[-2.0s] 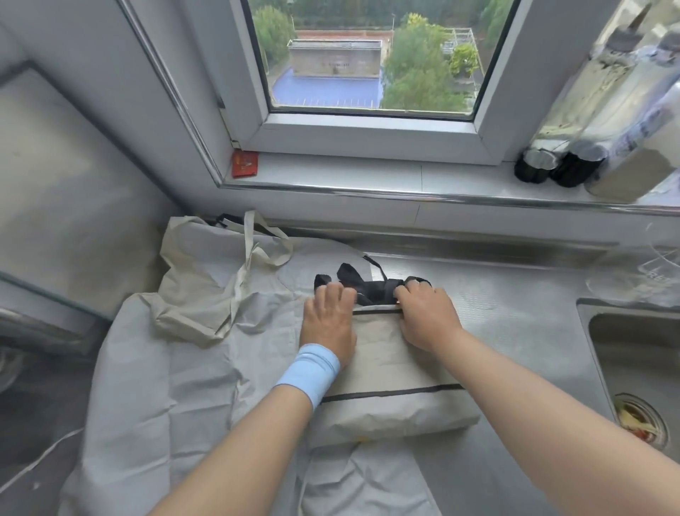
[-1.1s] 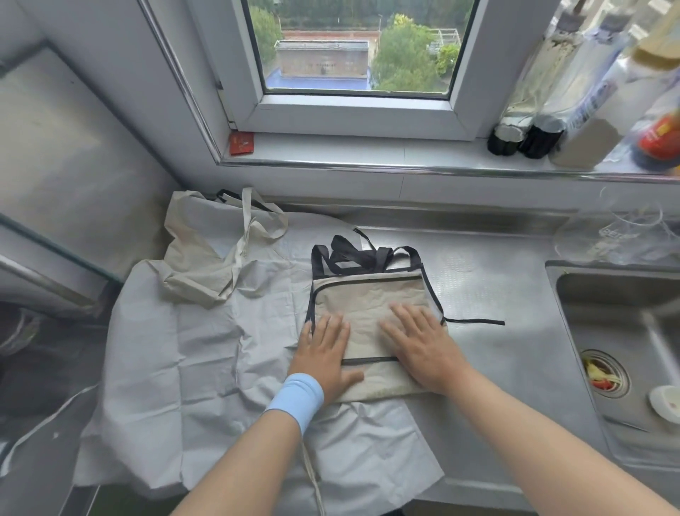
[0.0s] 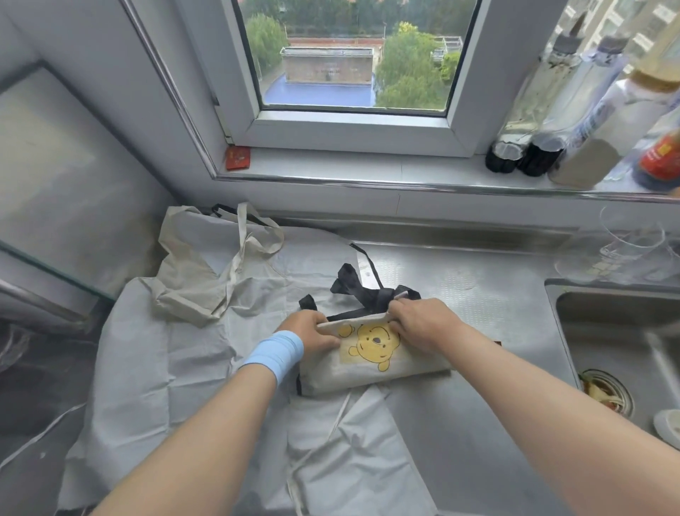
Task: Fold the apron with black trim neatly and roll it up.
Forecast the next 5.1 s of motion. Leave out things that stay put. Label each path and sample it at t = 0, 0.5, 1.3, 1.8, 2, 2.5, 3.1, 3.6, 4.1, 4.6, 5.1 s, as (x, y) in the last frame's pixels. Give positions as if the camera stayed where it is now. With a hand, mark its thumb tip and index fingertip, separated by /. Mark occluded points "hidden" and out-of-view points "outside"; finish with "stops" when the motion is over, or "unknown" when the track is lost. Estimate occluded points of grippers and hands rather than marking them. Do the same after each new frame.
beige apron with black trim: (372, 349) (370, 346) (365, 349) (363, 340) (360, 339) (366, 336) (362, 325) (369, 320) (365, 320) (363, 306) (305, 318)
left hand: (338, 342)/(327, 339) (363, 362)/(360, 339) (337, 372)/(342, 347) (328, 352)/(324, 351) (323, 351)/(321, 340) (344, 367)/(340, 352) (331, 329)/(323, 324) (359, 350)/(364, 325) (349, 339)/(350, 314) (337, 317)/(351, 313) (313, 344)/(322, 325)
right hand: (391, 318)/(397, 316) (384, 330)/(381, 321) (385, 384)/(387, 358) (385, 339)/(397, 335) (394, 343)/(398, 333) (394, 343)/(402, 341) (398, 315)/(402, 312) (391, 320)/(378, 310) (388, 322)/(386, 311) (380, 310)/(383, 297) (338, 317)/(316, 258)

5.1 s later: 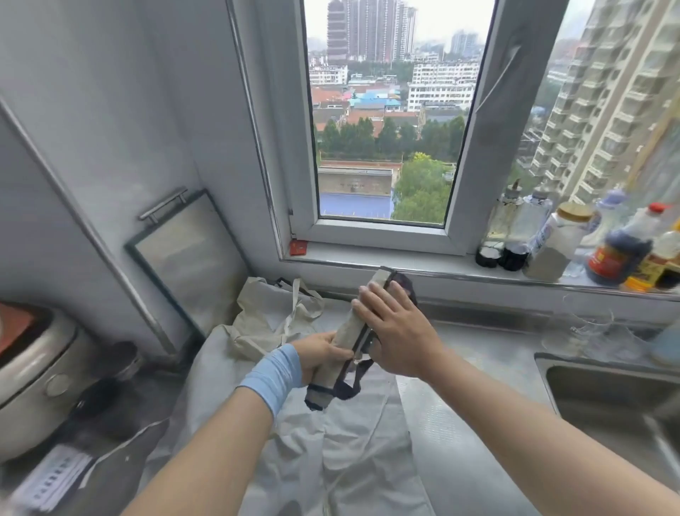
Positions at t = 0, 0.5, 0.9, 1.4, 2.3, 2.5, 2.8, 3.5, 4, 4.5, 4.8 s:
beige apron with black trim: (351, 340) (332, 377) (326, 377) (333, 313) (311, 289) (317, 267) (328, 265) (331, 338) (340, 384) (347, 392) (341, 393)
left hand: (356, 356)/(360, 348) (346, 409)/(348, 391) (346, 394)/(324, 342) (351, 325)/(350, 321) (331, 287)/(325, 290) (338, 282)/(328, 283) (340, 295)/(324, 292) (343, 341)/(335, 352) (340, 387)/(325, 385) (340, 391)/(340, 382) (328, 396)/(342, 384)
right hand: (372, 341)/(359, 304) (357, 342)/(343, 324) (339, 352)/(329, 357) (370, 323)/(340, 312) (347, 288)/(342, 294) (335, 260)/(323, 266) (327, 260)/(334, 263) (391, 338)/(389, 341) (388, 365)/(402, 379) (381, 400)/(370, 398) (404, 408)/(401, 407)

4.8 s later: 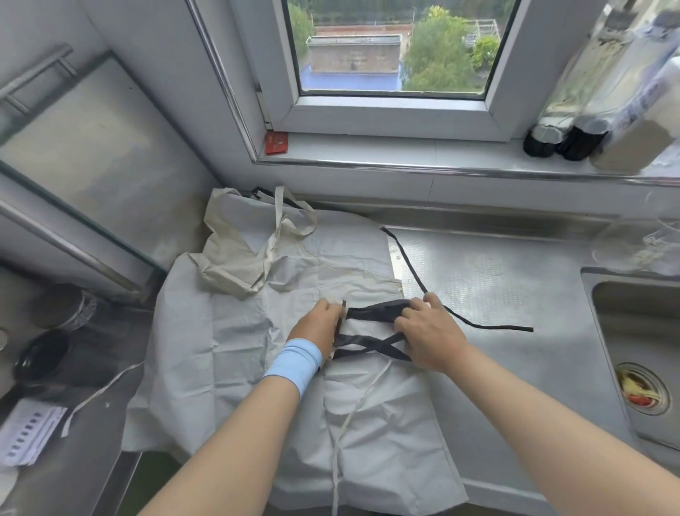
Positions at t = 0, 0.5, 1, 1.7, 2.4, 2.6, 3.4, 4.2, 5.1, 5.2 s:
beige apron with black trim: (341, 330) (343, 325) (324, 336) (338, 321) (328, 327) (337, 329) (336, 325) (360, 361) (348, 364) (348, 365)
left hand: (326, 334)/(342, 318) (339, 313)/(341, 322) (308, 308)/(314, 310) (347, 322)/(359, 330) (312, 311)/(316, 308) (323, 312)/(323, 316) (334, 308)/(323, 307) (364, 364)/(365, 355) (331, 344)/(338, 342) (333, 343)/(347, 346)
right hand: (417, 344)/(413, 343) (415, 356)/(427, 355) (350, 334)/(367, 347) (339, 283)/(347, 271) (370, 318)/(367, 317) (368, 324)/(361, 331) (433, 327)/(428, 321) (358, 322)/(357, 335) (349, 347)/(356, 360) (350, 349)/(361, 363)

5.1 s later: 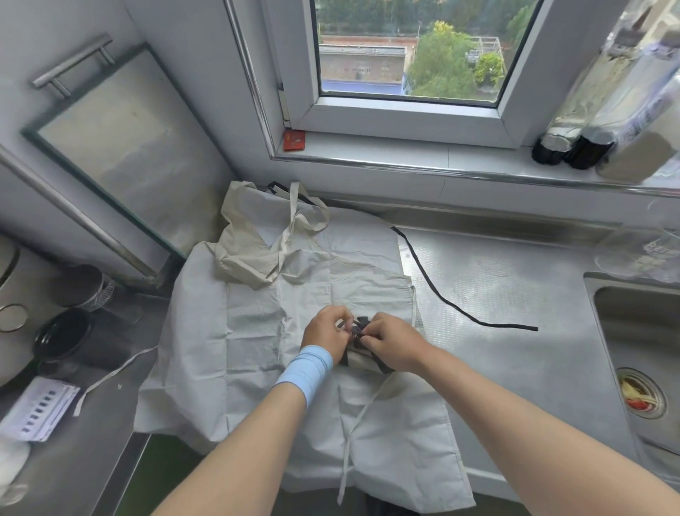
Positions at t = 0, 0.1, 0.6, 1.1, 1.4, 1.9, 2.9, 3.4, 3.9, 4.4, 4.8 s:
beige apron with black trim: (360, 353) (360, 354) (369, 349) (372, 346) (369, 342) (348, 295) (194, 190) (257, 259) (273, 264) (285, 243) (232, 179)
left hand: (343, 334)/(351, 332) (346, 334)/(360, 336) (361, 334)/(359, 333) (363, 360)/(359, 334) (351, 347)/(354, 337) (332, 306)/(331, 299) (193, 179)/(164, 164) (269, 262)/(260, 262) (275, 261)/(269, 239) (284, 245)/(284, 239) (250, 187)/(211, 189)
right hand: (362, 337)/(368, 350) (363, 339)/(373, 353) (373, 318)/(365, 312) (380, 306)/(374, 316) (372, 267)/(375, 283) (364, 198)/(357, 207) (177, 144)/(160, 148) (265, 250)/(259, 258) (266, 255)/(276, 271) (299, 226)/(280, 214) (245, 165)/(239, 169)

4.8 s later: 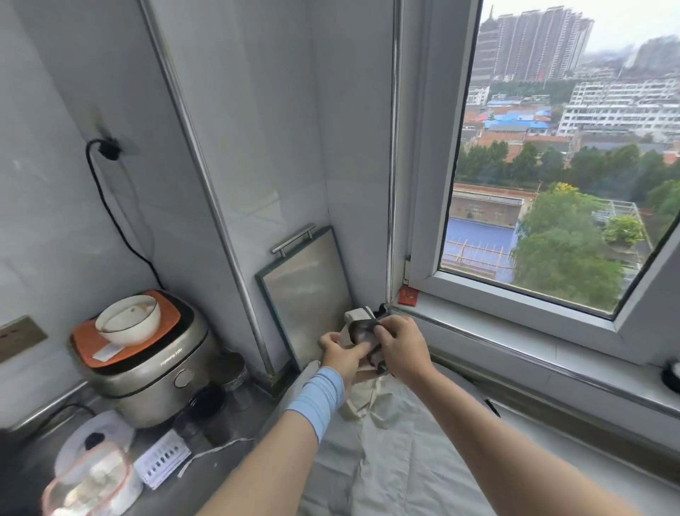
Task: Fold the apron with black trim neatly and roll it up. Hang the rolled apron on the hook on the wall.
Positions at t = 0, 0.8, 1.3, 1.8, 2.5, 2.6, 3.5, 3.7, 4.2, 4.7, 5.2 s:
beige apron with black trim: (363, 335) (339, 160) (346, 65) (351, 8) (347, 34) (336, 35) (345, 72) (343, 73) (342, 68) (350, 72) (350, 72)
left hand: (375, 346)/(346, 336) (327, 150)/(330, 160) (332, 49)/(332, 53) outside (323, 21)/(322, 9) (321, 25)/(322, 18) (329, 72)/(333, 51) (326, 71)/(335, 74) (336, 73)/(336, 46) (353, 102)/(354, 104) (405, 339)/(405, 339)
right hand: (375, 328)/(371, 330) (351, 133)/(347, 139) outside outside outside outside (357, 68)/(357, 42) (351, 61)/(355, 46) (343, 65)/(353, 45) (379, 98)/(372, 98) (419, 355)/(412, 355)

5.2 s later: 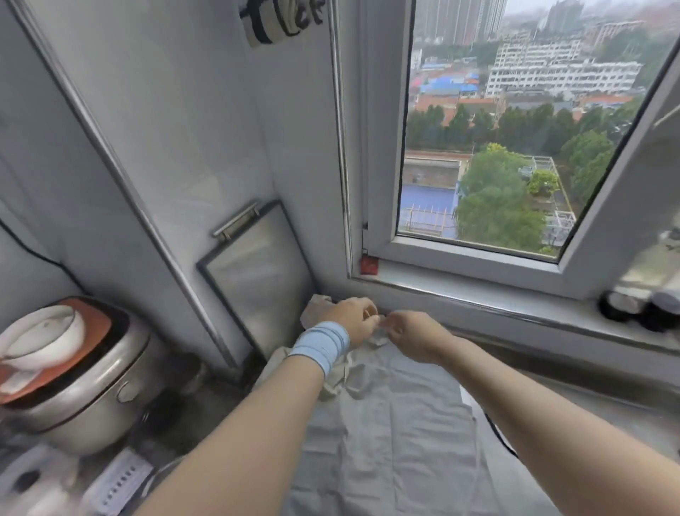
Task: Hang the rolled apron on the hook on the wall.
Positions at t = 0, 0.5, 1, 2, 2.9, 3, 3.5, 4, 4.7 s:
plain light grey apron: (382, 436) (352, 456) (401, 463) (438, 437) (451, 470) (451, 473) (469, 483) (470, 498) outside
left hand: (376, 317)/(375, 316) (345, 419)/(353, 385) (370, 400)/(385, 360) (413, 325)/(421, 326) (416, 446)/(417, 407) (420, 450)/(418, 402) (411, 446)/(408, 410) (388, 509)/(388, 451) outside
right hand: (391, 330)/(383, 330) (383, 460)/(383, 413) (450, 430)/(451, 425) (461, 315)/(470, 324) (452, 412)/(467, 378) (456, 410)/(470, 379) (436, 442)/(441, 407) outside/(427, 496) outside

